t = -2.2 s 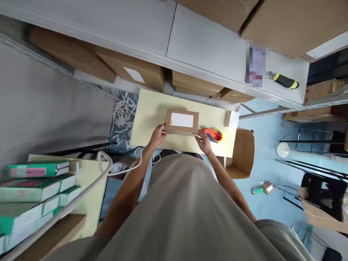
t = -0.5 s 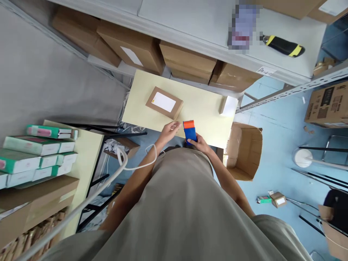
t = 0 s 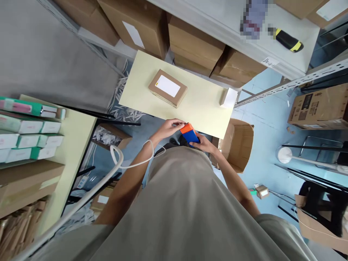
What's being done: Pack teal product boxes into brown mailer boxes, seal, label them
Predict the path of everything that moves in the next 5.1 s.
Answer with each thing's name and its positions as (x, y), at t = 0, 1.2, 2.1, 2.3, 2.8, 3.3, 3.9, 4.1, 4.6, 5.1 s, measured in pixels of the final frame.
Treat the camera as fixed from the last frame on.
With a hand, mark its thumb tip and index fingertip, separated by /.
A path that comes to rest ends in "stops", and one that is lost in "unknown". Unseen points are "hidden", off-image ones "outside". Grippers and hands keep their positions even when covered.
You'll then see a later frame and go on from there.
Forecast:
brown mailer box: (167, 88) (167, 88) (167, 88) (167, 88) (167, 88) (166, 84) (166, 85) (169, 86) (163, 96) (163, 95)
orange and blue tape dispenser: (190, 134) (185, 132) (195, 118) (194, 116) (193, 116) (192, 118) (197, 128) (202, 114) (174, 112) (178, 124)
left hand: (186, 125)/(186, 124) (178, 123)/(179, 124) (162, 108)/(163, 108) (162, 105)/(163, 105) (164, 100)/(164, 99) (171, 92)/(160, 90) (170, 94)/(156, 83) (170, 96)/(158, 83) (167, 92)/(162, 80) (175, 97)/(170, 81)
right hand: (189, 144)/(189, 139) (186, 137)/(188, 135) (191, 124)/(196, 120) (190, 121)/(196, 118) (189, 119)/(194, 118) (187, 120)/(191, 119) (193, 129)/(196, 127) (199, 116)/(202, 116) (177, 115)/(175, 113) (182, 128)/(181, 124)

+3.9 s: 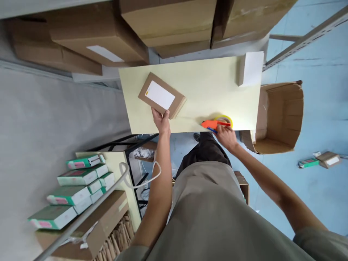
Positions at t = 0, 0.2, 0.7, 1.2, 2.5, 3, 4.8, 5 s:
brown mailer box: (162, 96) (165, 95) (164, 109) (163, 110) (169, 115) stops
orange and blue tape dispenser: (217, 125) (219, 105) (184, 118) (194, 129) (207, 103) (213, 90) outside outside
left hand: (170, 105)/(151, 98) (171, 107)/(153, 97) (167, 102)/(155, 89) (177, 103)/(163, 87) (191, 120)/(190, 110) (190, 121)/(190, 110) (184, 123)/(181, 108) (186, 125)/(182, 109)
right hand: (212, 130)/(216, 126) (214, 112)/(218, 109) (188, 122)/(185, 120) (199, 134)/(197, 129) (202, 109)/(206, 102) (202, 94)/(209, 93) (187, 107)/(187, 109) (182, 109)/(180, 113)

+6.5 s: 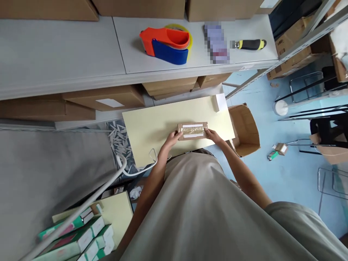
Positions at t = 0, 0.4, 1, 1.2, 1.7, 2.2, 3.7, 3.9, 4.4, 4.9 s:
brown mailer box: (192, 130) (194, 131) (195, 121) (199, 119) stops
white shipping label: hidden hidden hidden hidden hidden hidden (218, 100) (218, 100) (230, 104) (212, 111)
stack of white labels: (220, 102) (220, 102) (220, 102) (220, 102) (217, 102) (219, 100) (220, 85) (226, 84) (221, 100) (221, 100)
left hand: (183, 131)/(183, 131) (185, 134)/(183, 132) (188, 132)/(181, 123) (192, 122)/(185, 112) (215, 116)/(216, 108) (221, 114)/(219, 105) (217, 110)/(214, 98) (217, 110)/(215, 98) (224, 106)/(221, 108) (209, 114)/(203, 118)
right hand: (204, 127)/(204, 134) (208, 130)/(202, 132) (214, 125)/(208, 119) (222, 103)/(217, 99) (218, 95)/(213, 95) (221, 103)/(219, 94) (227, 72)/(222, 76) (239, 73)/(234, 76) (243, 99)/(238, 104) (225, 103)/(220, 109)

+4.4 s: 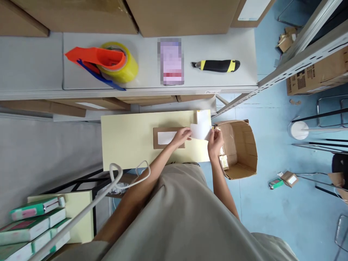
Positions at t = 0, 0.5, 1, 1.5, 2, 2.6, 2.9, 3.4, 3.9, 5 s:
white shipping label: (201, 130) (165, 140) (146, 148) (139, 150) (118, 157) (110, 169) (106, 171) (135, 153) (142, 156) (161, 150)
label backing paper: hidden hidden hidden hidden hidden hidden hidden (96, 153) (46, 168) hidden
left hand: (194, 131)/(194, 131) (153, 145)/(157, 145) (130, 162)/(136, 160) (126, 165)/(130, 163) (120, 164)/(128, 163) (114, 169)/(121, 167) (108, 170)/(117, 167) (100, 147)/(104, 148) (96, 140)/(97, 135) (151, 153)/(153, 151)
right hand: (213, 129)/(211, 131) (180, 134)/(182, 137) (159, 139)/(164, 140) (151, 143)/(158, 139) (121, 166)/(121, 162) (101, 175)/(107, 171) (97, 174)/(106, 170) (145, 156)/(150, 158) (146, 157)/(153, 158) (175, 144)/(177, 146)

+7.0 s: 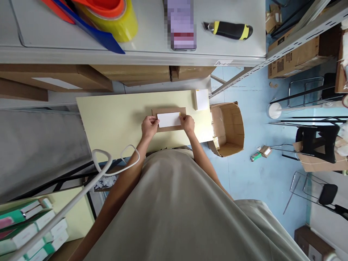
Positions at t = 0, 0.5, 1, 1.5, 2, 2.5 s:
left hand: (160, 121)/(156, 118) (158, 120)/(155, 117) (159, 120)/(157, 118) (157, 120)/(157, 118) (156, 122)/(158, 119) (155, 134)/(152, 123)
right hand: (180, 117)/(181, 121) (181, 116)/(182, 117) (159, 129)/(166, 114) (155, 132)/(159, 116) (162, 137)/(164, 122) (177, 130)/(185, 122)

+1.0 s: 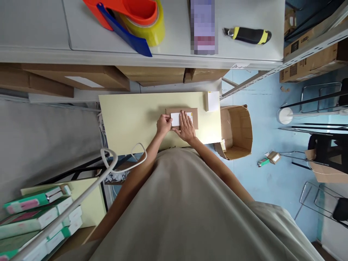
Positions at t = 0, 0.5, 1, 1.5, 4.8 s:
left hand: (171, 119)/(170, 117) (170, 119)/(170, 117) (169, 120)/(170, 118) (167, 132)/(164, 121) (227, 139)/(225, 137)
right hand: (172, 127)/(179, 113) (167, 129)/(172, 114) (174, 134)/(177, 121) (188, 129)/(196, 122) (232, 126)/(227, 129)

